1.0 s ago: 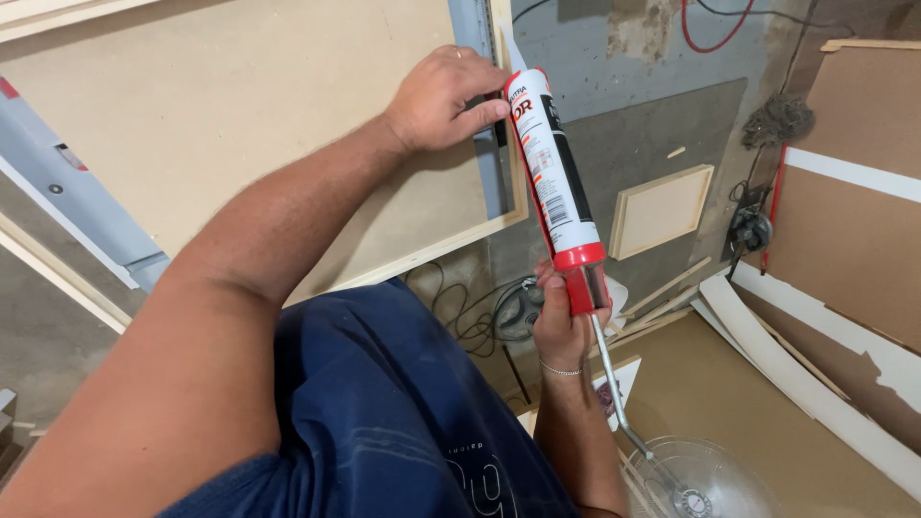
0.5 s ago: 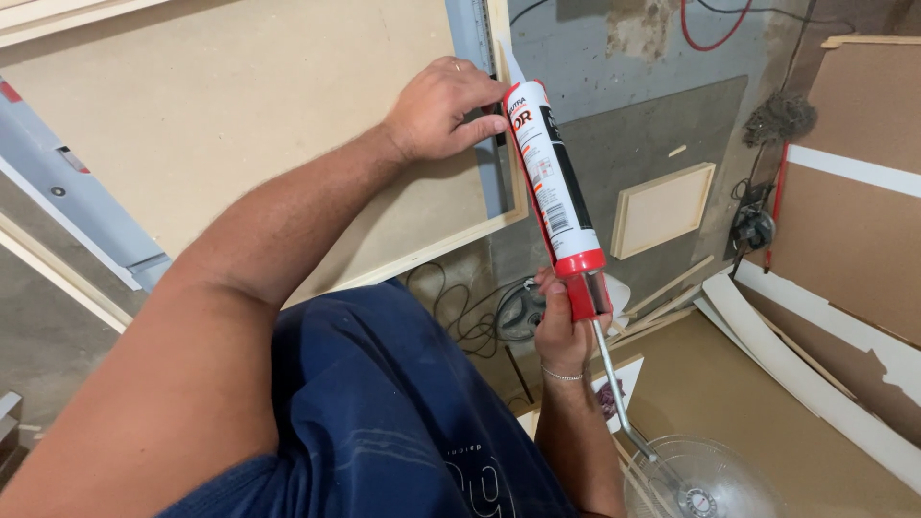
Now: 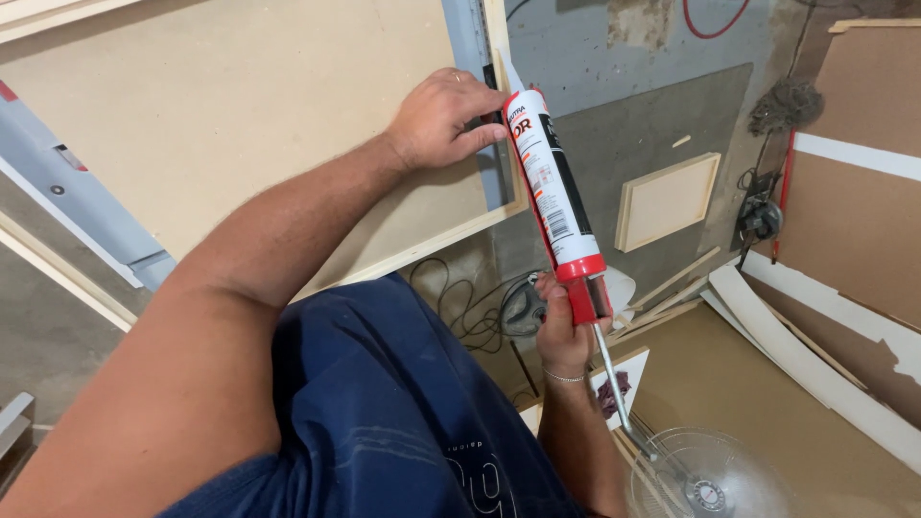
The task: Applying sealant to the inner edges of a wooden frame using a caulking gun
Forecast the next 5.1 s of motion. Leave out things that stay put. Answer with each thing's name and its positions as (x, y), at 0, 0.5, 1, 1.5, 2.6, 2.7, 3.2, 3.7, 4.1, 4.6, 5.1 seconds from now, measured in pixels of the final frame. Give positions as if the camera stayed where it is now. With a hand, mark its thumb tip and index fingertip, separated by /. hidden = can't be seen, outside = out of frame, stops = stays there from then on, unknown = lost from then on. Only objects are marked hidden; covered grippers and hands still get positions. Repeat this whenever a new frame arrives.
red caulking gun with white sealant cartridge: (564, 226) (565, 240) (565, 257) (564, 273) (564, 300) (566, 303) (562, 310) (562, 318) (563, 329) (564, 332) (596, 331)
left hand: (505, 132)/(513, 107) (510, 148)/(516, 123) (513, 168)/(517, 144) (514, 187)/(521, 163) (518, 220)/(523, 197) (520, 222)/(524, 200) (520, 232)/(525, 209) (518, 240)/(522, 217) (516, 251)/(518, 231) (515, 260)/(516, 237) (501, 279)/(498, 254)
right hand: (558, 288)/(549, 292) (560, 299)/(553, 305) (561, 315)/(553, 318) (559, 330)/(550, 335) (556, 352)/(547, 357) (555, 352)/(545, 357) (555, 357)/(545, 363) (554, 365)/(547, 372) (552, 373)/(548, 378) (557, 383)/(557, 394) (594, 382)/(581, 383)

